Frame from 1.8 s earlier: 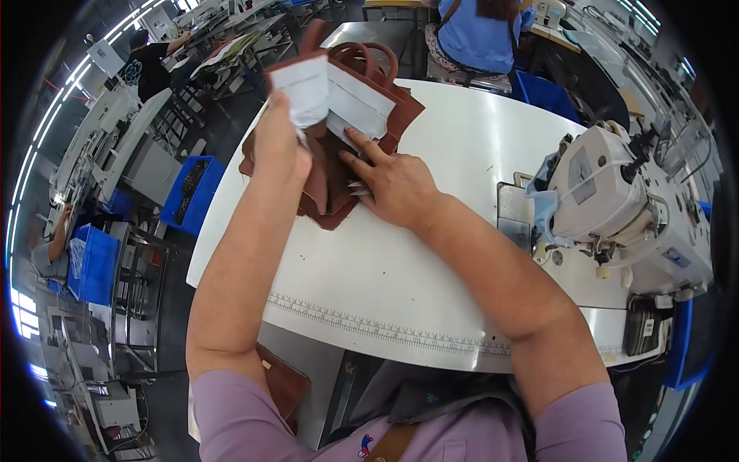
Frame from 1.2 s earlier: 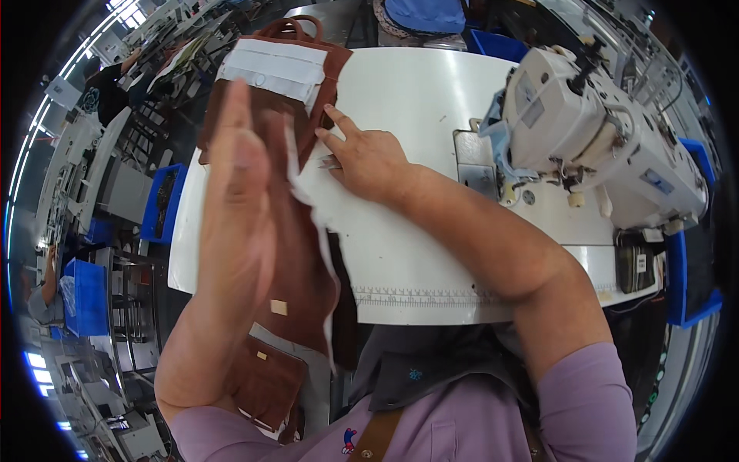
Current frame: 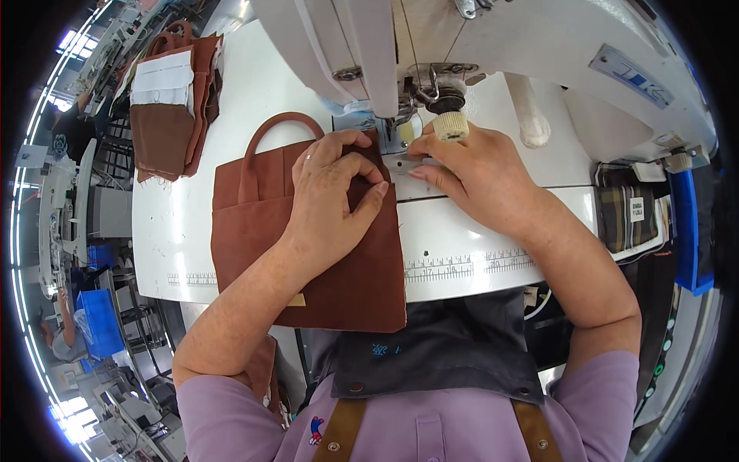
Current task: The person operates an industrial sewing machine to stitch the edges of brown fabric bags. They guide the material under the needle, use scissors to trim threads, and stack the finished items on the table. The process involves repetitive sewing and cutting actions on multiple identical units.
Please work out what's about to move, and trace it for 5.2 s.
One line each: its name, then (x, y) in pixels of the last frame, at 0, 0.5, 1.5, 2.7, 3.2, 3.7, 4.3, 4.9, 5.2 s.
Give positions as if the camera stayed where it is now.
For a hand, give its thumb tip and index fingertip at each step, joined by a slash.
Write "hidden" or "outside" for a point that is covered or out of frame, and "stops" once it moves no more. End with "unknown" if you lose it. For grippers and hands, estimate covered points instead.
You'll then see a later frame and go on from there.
brown fabric bag panel with handle: (307, 231) (307, 229) (306, 232) (309, 190) (307, 187) (309, 184) (308, 188) (310, 181) (312, 182)
metal thread snips: (425, 165) (401, 177) (403, 175) (415, 136) (426, 129) (485, 114) (480, 93) (443, 135) (439, 140)
left hand: (375, 189)/(367, 180) (370, 190)/(362, 183) (372, 186)/(365, 181) (380, 161)/(380, 130) (379, 156)/(378, 125) (382, 156)/(380, 123) (379, 162)/(379, 129) (374, 150)/(362, 124) (401, 190)/(370, 179)
right hand: (417, 175)/(421, 152) (416, 190)/(418, 178) (411, 184)/(417, 175) (418, 133)/(421, 121) (414, 127)/(425, 114) (442, 97)/(445, 100) (446, 77)/(435, 93) (423, 136)/(440, 124) (422, 145)/(426, 127)

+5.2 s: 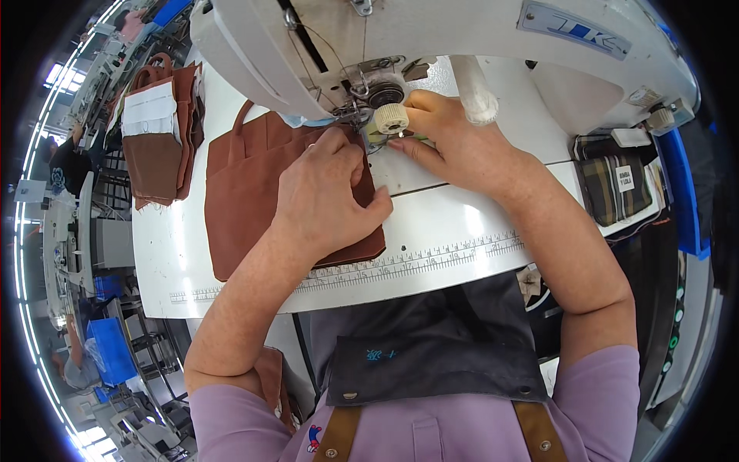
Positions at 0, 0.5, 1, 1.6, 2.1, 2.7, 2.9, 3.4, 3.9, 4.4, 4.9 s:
brown fabric bag panel with handle: (293, 192) (291, 195) (291, 193) (292, 193) (289, 191) (285, 171) (284, 165) stops
metal thread snips: (410, 137) (375, 161) (383, 157) (385, 157) (410, 186) (407, 168) (411, 165) (414, 192) (413, 194) (395, 214) (396, 215)
left hand: (379, 191)/(348, 183) (335, 183)/(329, 185) (356, 193)/(353, 176) (374, 229)/(366, 167) (366, 226)/(365, 173) (365, 187)/(357, 144) (364, 176)/(354, 135) (352, 213)/(355, 179) (341, 185)/(343, 176) (349, 187)/(341, 179) (361, 210)/(349, 194)
right hand: (394, 144)/(396, 127) (389, 161)/(383, 148) (401, 158)/(400, 153) (401, 162)/(400, 150) (409, 183)/(385, 165) (407, 171)/(381, 142) (409, 169)/(382, 141) (411, 179)/(386, 168) (401, 182)/(387, 168) (392, 193)/(375, 184) (394, 192)/(390, 186)

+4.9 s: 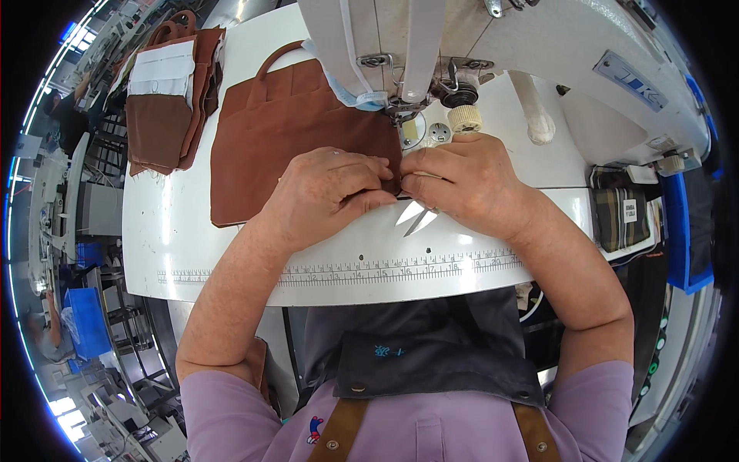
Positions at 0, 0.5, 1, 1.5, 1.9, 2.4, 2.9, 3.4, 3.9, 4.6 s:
brown fabric bag panel with handle: (305, 142) (307, 151) (307, 145) (298, 143) (305, 140) (298, 120) (290, 101) (285, 101) (270, 141) (263, 146)
metal thread snips: (420, 215) (400, 206) (387, 208) (391, 216) (435, 221) (440, 187) (434, 171) (493, 196) (583, 227) (629, 209)
plaid pouch with white label: (620, 215) (620, 215) (620, 215) (620, 215) (620, 215) (620, 215) (620, 215) (620, 215) (620, 215) (604, 210)
left hand: (383, 205)/(375, 187) (363, 191)/(367, 180) (362, 189)/(369, 178) (338, 193)/(374, 182) (356, 204)/(392, 199) (363, 174)/(390, 170) (347, 127)/(384, 126) (343, 124)/(380, 121) (338, 157)/(374, 126) (354, 169)/(366, 128)
right hand: (421, 192)/(419, 185) (404, 187)/(403, 180) (400, 188)/(404, 184) (403, 194)/(408, 190) (424, 208)/(418, 198) (426, 178)/(412, 163) (426, 166)/(410, 140) (478, 183)/(482, 174) (567, 207)/(580, 199) (619, 201)/(640, 192)

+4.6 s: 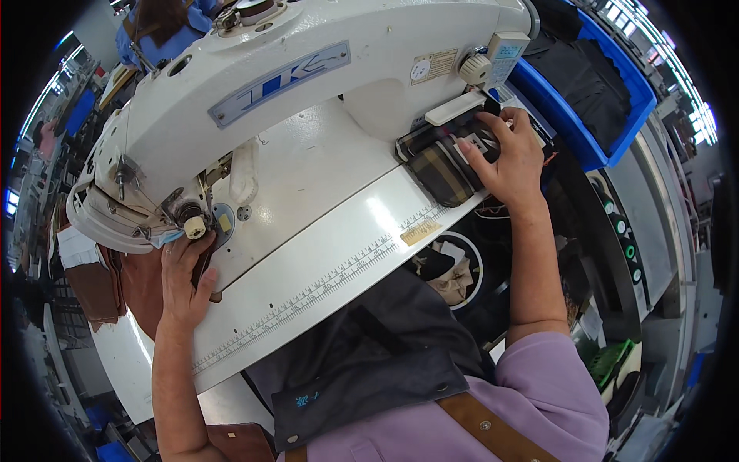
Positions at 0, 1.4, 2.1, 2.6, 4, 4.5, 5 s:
brown fabric bag panel with handle: (150, 283) (187, 316) (190, 323) (209, 320) (216, 317) stops
metal thread snips: (476, 144) (479, 215) (469, 203) (257, 257) (262, 236) (373, 357) (332, 346)
plaid pouch with white label: (450, 164) (465, 156) stops
left hand: (213, 268)/(207, 234) (253, 275)/(216, 232) (240, 284)/(220, 242) (246, 283)/(225, 236) (246, 267)/(227, 224) (301, 370)/(259, 300) (255, 364)/(255, 350)
right hand: (457, 146)/(481, 119) (473, 208)/(479, 203) (438, 191)/(446, 187) (251, 247)/(236, 230) (252, 235)/(248, 222) (334, 355)/(327, 344) (304, 367)/(296, 356)

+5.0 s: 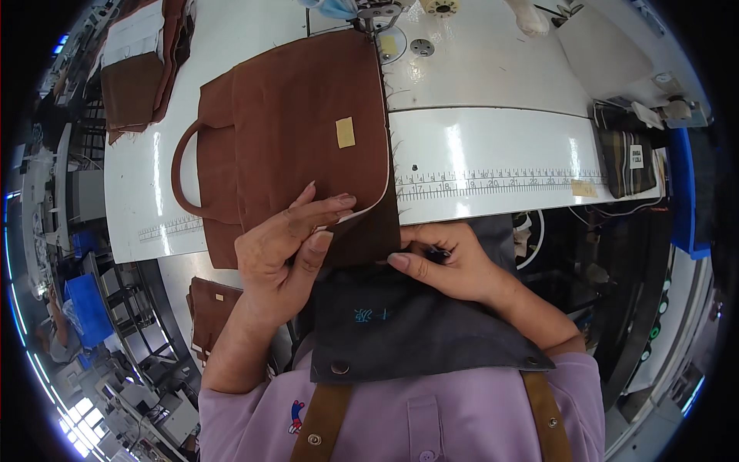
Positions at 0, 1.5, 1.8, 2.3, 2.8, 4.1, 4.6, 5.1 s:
brown fabric bag panel with handle: (303, 150) (304, 159) (304, 158) (306, 159) (292, 157) (289, 105) (282, 66) (271, 70)
metal thread snips: (435, 253) (435, 249) (436, 245) (457, 284) (425, 309) (419, 218) (410, 133) (406, 108)
left hand: (337, 238)/(347, 218) (369, 258)/(372, 266) (368, 261)/(370, 264) (372, 259)/(382, 245) (308, 229)/(316, 211) (371, 139)/(382, 82) (355, 58)/(361, 32) (331, 109)/(358, 77)
right hand: (389, 263)/(381, 245) (392, 259)/(399, 272) (392, 259)/(402, 269) (409, 262)/(415, 249) (406, 253)/(403, 246) (411, 189)/(419, 181) (397, 117)/(404, 109) (379, 96)/(383, 86)

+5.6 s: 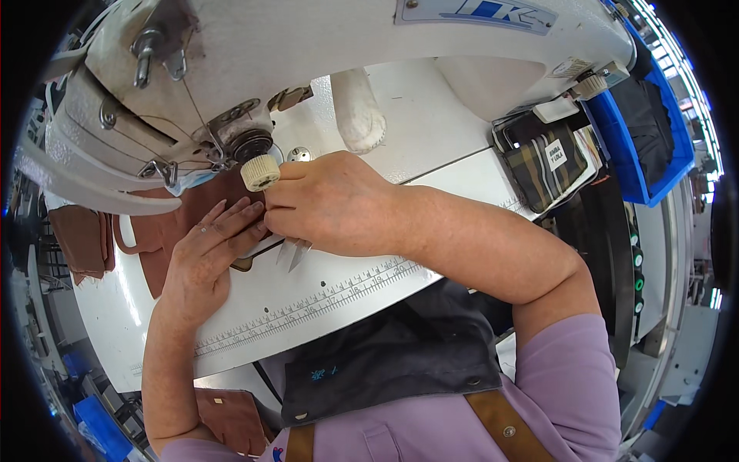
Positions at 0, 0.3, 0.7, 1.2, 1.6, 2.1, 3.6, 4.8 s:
brown fabric bag panel with handle: (185, 225) (192, 221) (184, 201) (180, 192) (171, 176) (172, 196) (196, 270) (211, 274)
metal thread snips: (293, 251) (300, 249) (325, 230) (328, 217) (306, 195) (311, 196) (308, 188) (303, 208)
left hand: (227, 246)/(259, 221) (213, 255)/(245, 223) (242, 252)/(270, 222) (246, 241)/(270, 214) (230, 201)/(256, 177) (229, 212)/(254, 176) (270, 226)/(263, 186) (274, 247)/(258, 253)
right hand: (289, 227)/(289, 223) (295, 229)/(289, 223) (297, 227)/(296, 217) (304, 212)/(289, 205) (293, 192)/(274, 176) (296, 192)/(277, 173) (306, 191)/(275, 170) (308, 215)/(303, 199)

